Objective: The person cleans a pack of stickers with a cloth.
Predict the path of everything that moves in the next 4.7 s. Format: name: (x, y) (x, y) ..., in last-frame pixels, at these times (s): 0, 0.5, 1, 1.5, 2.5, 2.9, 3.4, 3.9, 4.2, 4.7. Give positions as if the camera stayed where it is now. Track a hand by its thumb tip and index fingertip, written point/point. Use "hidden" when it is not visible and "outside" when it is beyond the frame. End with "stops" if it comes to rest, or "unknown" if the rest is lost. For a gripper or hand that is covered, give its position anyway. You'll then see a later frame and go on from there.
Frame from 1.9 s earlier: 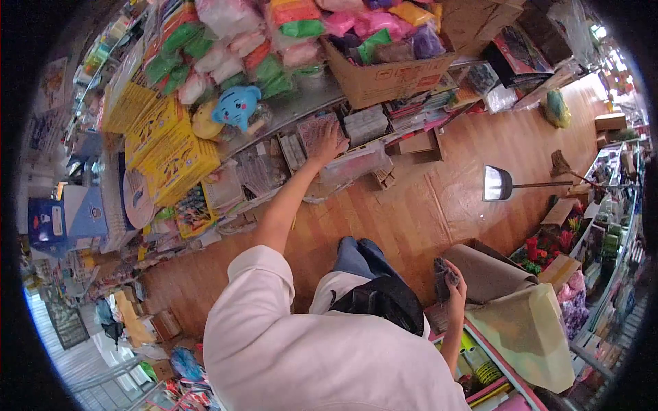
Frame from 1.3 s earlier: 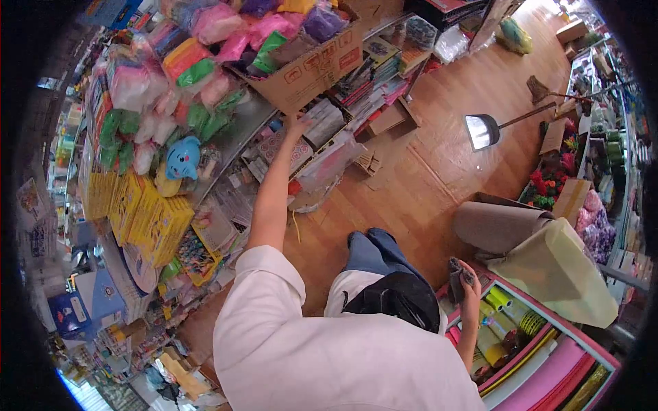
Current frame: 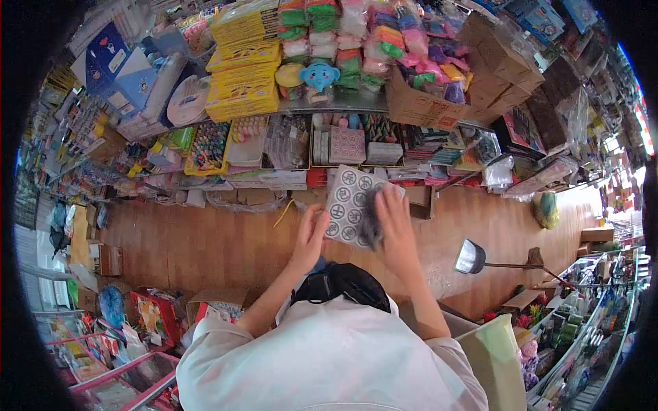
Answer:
square clear pack with red and black round designs: (362, 209) (377, 215) (372, 212) (374, 211) (369, 212) (369, 216) (362, 218) (367, 212) (383, 229) (381, 230)
dark grey cloth: (372, 218) (385, 221) (388, 219) (389, 220) (385, 222) (362, 244) (357, 240) (343, 258) (380, 209) (364, 228)
left hand: (323, 216)/(325, 208) (340, 217)/(341, 209) (333, 212)/(337, 206) (334, 212)/(339, 202) (331, 213)/(338, 204) (325, 215)/(330, 206) (323, 216)/(327, 208) (327, 217)/(329, 204) (344, 225)/(346, 214) (339, 222)/(343, 212)
right hand: (378, 233)/(376, 196) (389, 236)/(399, 197) (387, 236)/(394, 201) (389, 236)/(400, 199) (382, 235)/(396, 201) (363, 260)/(365, 227) (358, 260)/(358, 227) (342, 267)/(344, 234) (382, 219)/(391, 184) (369, 231)/(378, 197)

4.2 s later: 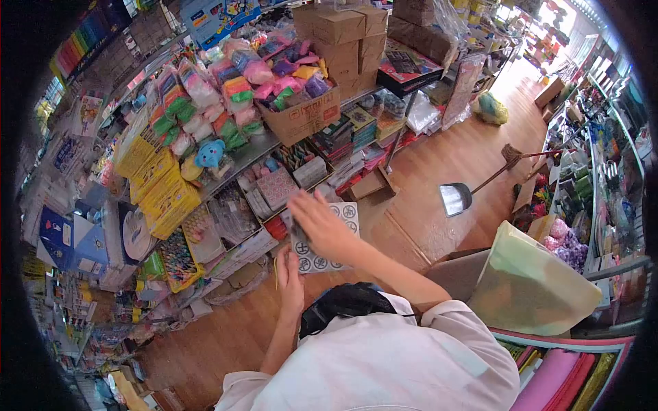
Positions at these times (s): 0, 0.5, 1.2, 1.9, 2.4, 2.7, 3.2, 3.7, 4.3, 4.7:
square clear pack with red and black round designs: (324, 237) (324, 239) (303, 226) (310, 233) (297, 239) (303, 233) (316, 234) (318, 239) (321, 237) (296, 226)
dark grey cloth: (301, 226) (297, 249) (300, 286) (317, 240) (308, 235) (274, 263) (281, 258) (285, 248) (303, 241) (308, 235)
left hand: (290, 256)/(290, 246) (285, 256)/(287, 246) (272, 263)/(281, 250) (280, 261)/(284, 245) (273, 266)/(276, 251) (277, 263)/(277, 251) (286, 262)/(286, 248) (282, 262)/(282, 252) (293, 264)/(292, 252) (300, 262)/(285, 244)
right hand: (311, 231)/(293, 203) (306, 248)/(287, 220) (305, 286)/(285, 272) (326, 241)/(304, 216) (314, 238)/(292, 214) (291, 260)/(263, 238) (293, 260)/(266, 238) (297, 251)/(273, 225) (289, 261)/(263, 235) (307, 231)/(311, 198)

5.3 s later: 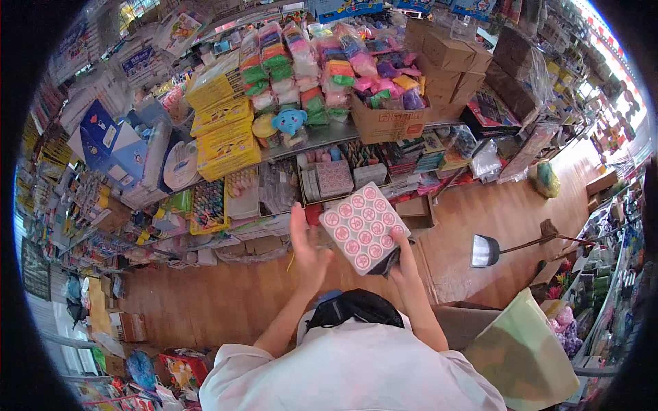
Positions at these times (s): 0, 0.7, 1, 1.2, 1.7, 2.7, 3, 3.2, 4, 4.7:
square clear pack with red and black round designs: (365, 228) (352, 243) (347, 243) (353, 239) (363, 243) (362, 246) (367, 238) (369, 242) (364, 252) (360, 251)
dark grey cloth: (387, 262) (381, 246) (364, 241) (379, 237) (391, 237) (380, 233) (371, 226) (384, 224) (363, 256) (371, 255)
left hand: (339, 249)/(310, 211) (309, 235)/(340, 223) (300, 233)/(336, 220) (307, 229)/(340, 218) (318, 228)/(352, 219) (314, 234)/(345, 221) (323, 228)/(347, 216) (328, 227)/(357, 219) (312, 238)/(347, 228) (311, 231)/(349, 226)
right hand: (394, 231)/(384, 222) (340, 262)/(346, 226) (355, 260)/(343, 237) (347, 246)/(347, 219) (362, 239)/(361, 214) (356, 228)/(354, 202) (345, 227)/(337, 204) (367, 223)/(357, 202) (341, 256)/(336, 231) (348, 271)/(340, 251)

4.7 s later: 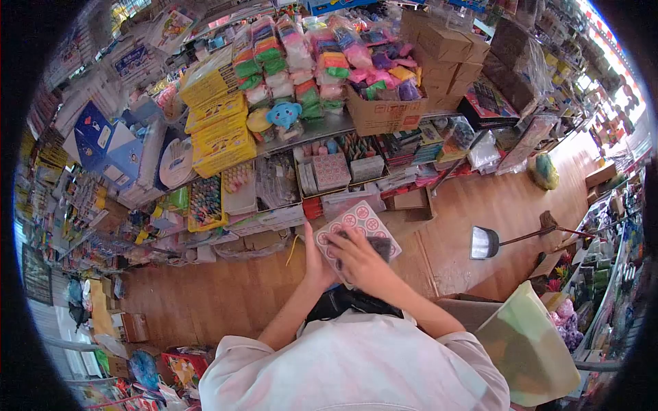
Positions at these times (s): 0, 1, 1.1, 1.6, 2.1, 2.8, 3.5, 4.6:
square clear pack with red and black round designs: (357, 245) (355, 243) (358, 246) (343, 246) (343, 248) (369, 238) (372, 260) (353, 250)
dark grey cloth: (368, 249) (352, 252) (347, 235) (344, 216) (351, 216) (406, 229) (370, 227) (388, 235)
left hand: (307, 225)/(345, 219) (302, 229)/(333, 222) (301, 228)/(334, 221) (299, 225)/(334, 217) (301, 221)/(339, 218) (358, 260)/(351, 235) (361, 278)/(359, 252) (342, 269)/(336, 241)
right hand: (345, 265)/(337, 245) (329, 256)/(315, 229) (323, 237)/(312, 206) (339, 223)/(327, 199) (352, 214)/(349, 193) (401, 218)/(404, 210) (364, 216)/(365, 221) (374, 218)/(379, 222)

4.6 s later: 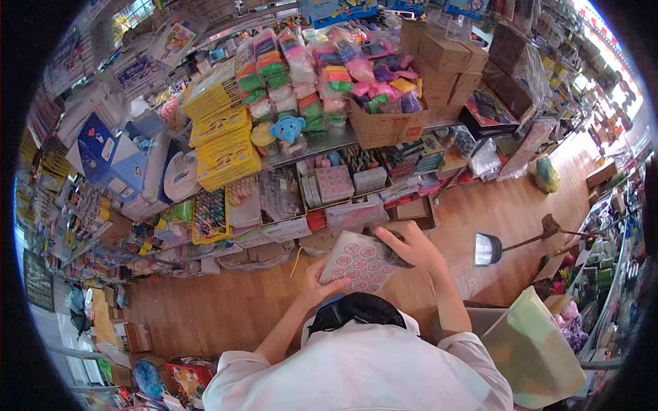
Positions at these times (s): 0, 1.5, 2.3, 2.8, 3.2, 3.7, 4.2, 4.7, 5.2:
square clear pack with red and black round designs: (360, 263) (354, 233) (347, 230) (351, 227) (360, 226) (338, 215) (373, 238) (346, 240) (348, 245)
dark grey cloth: (394, 248) (391, 225) (381, 239) (388, 239) (400, 227) (382, 256) (425, 232) (388, 246) (379, 232)
left hand: (349, 282)/(343, 255) (344, 259)/(333, 239) (335, 253)/(324, 234) (343, 250)/(333, 232) (353, 249)/(341, 232) (336, 241)/(321, 226) (303, 240)/(340, 233) (329, 237)/(326, 230) (330, 243)/(325, 235)
right hand: (380, 232)/(385, 236) (401, 200)/(388, 207) (389, 220)/(379, 226) (399, 222)/(386, 226) (403, 204)/(391, 210) (387, 229)/(377, 236) (412, 217)/(408, 217) (382, 225)/(378, 237) (381, 206)/(373, 223)

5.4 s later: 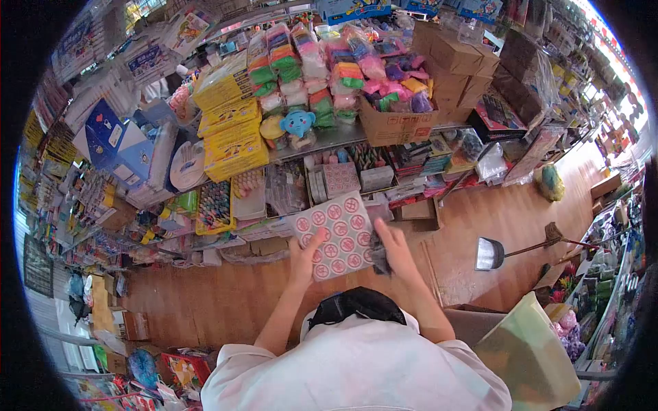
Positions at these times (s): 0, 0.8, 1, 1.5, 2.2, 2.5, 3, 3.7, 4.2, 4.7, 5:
square clear pack with red and black round designs: (333, 236) (362, 256) (332, 233) (346, 237) (336, 232) (330, 215) (341, 228) (337, 231) (331, 232) (333, 215) (317, 214)
dark grey cloth: (379, 253) (397, 233) (382, 260) (389, 254) (386, 252) (369, 255) (388, 226) (383, 241) (378, 240) (364, 246) (346, 267)
left hand: (321, 233)/(318, 226) (351, 252)/(347, 245) (318, 230)/(318, 227) (334, 233)/(332, 229) (323, 230)/(321, 224) (312, 218)/(307, 213) (332, 241)/(323, 231) (326, 231)/(324, 226) (321, 232)/(318, 227) (319, 222)/(315, 217) (305, 219)/(301, 216)
right hand: (378, 222)/(369, 235) (396, 206)/(387, 221) (378, 233)/(366, 245) (393, 224)/(380, 239) (381, 228)/(375, 241) (365, 233)/(358, 242) (383, 207)/(379, 212) (368, 228)/(369, 234) (363, 222)/(363, 229) (355, 225)/(354, 228) (332, 265)/(335, 260)

